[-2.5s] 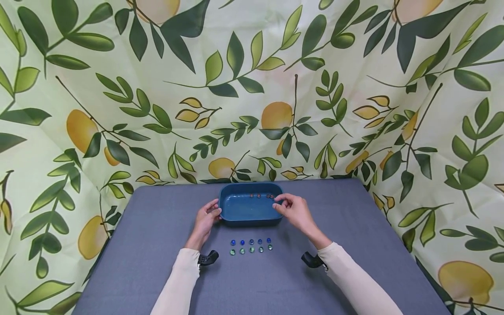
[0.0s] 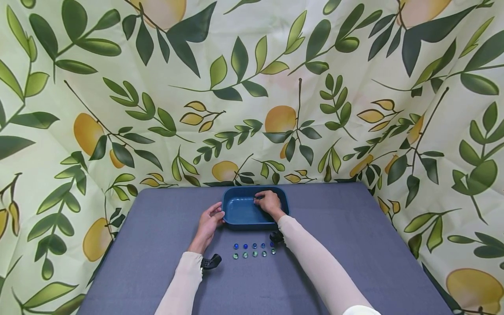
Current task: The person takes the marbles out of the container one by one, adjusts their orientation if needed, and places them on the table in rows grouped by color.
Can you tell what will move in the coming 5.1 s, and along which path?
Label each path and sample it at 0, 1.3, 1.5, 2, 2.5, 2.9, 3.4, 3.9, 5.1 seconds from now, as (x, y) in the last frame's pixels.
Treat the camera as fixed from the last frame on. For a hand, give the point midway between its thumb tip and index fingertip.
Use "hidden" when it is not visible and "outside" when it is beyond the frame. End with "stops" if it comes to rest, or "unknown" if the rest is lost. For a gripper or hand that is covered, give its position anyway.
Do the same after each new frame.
right hand: (256, 199) (250, 201) (249, 201) (247, 202) (244, 202) (239, 203) (234, 204) (231, 205) (238, 200)

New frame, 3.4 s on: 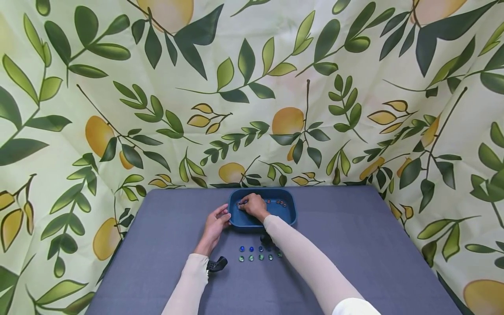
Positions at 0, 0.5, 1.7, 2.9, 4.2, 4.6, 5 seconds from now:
red swirl glass marble: (240, 207) (237, 208) (244, 202) (269, 222) (244, 264) stops
right hand: (241, 206) (237, 207) (245, 202) (270, 227) (244, 270) stops

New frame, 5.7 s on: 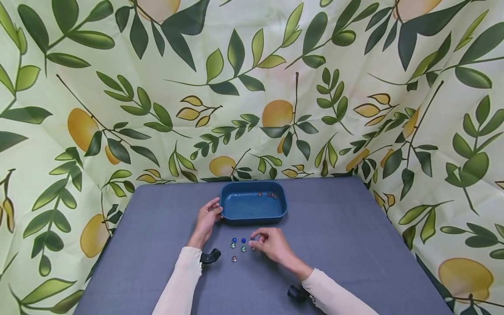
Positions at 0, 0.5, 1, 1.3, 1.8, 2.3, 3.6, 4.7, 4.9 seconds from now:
red swirl glass marble: (260, 194) (260, 194) (260, 194) (260, 194) (260, 194) (260, 195) (258, 189) (256, 223) (254, 231)
right hand: (252, 244) (263, 217) (272, 193) (269, 190) (263, 190) (262, 193) (260, 192) (258, 225) (255, 235)

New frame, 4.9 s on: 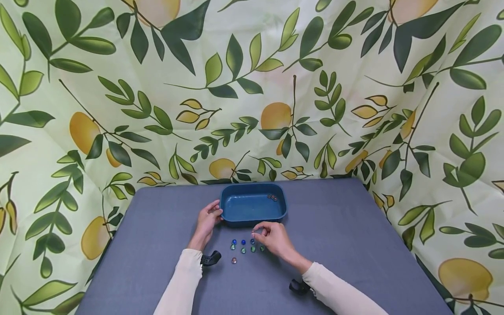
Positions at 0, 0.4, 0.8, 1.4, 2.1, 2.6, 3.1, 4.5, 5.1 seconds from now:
red swirl glass marble: (254, 232) (247, 251) (245, 257) stops
right hand: (254, 236) (248, 256) (246, 262) (245, 263) (246, 263) (258, 236) (270, 211) (268, 189) (269, 186)

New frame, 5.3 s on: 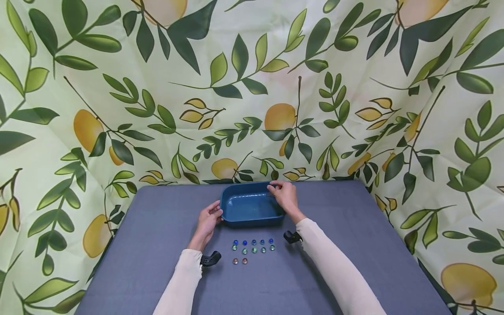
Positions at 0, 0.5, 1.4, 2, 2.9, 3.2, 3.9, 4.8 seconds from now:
right hand: (271, 186) (268, 189) (259, 197) (253, 200) (256, 194) (259, 194) (253, 198) (240, 212)

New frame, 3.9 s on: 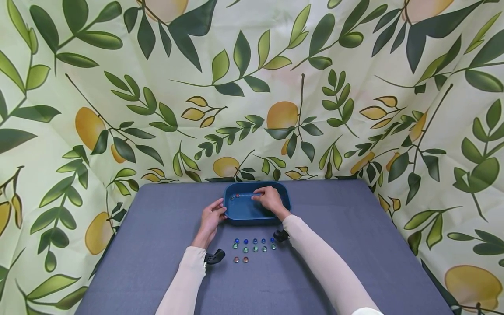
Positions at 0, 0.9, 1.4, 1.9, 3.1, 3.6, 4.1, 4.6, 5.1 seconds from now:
red swirl glass marble: hidden (231, 212) (237, 215) (235, 216) (248, 196) (261, 200) (266, 216) (262, 235) (258, 249)
right hand: (255, 196) (241, 211) (237, 218) (236, 220) (249, 199) (262, 203) (267, 220) (264, 238) (260, 253)

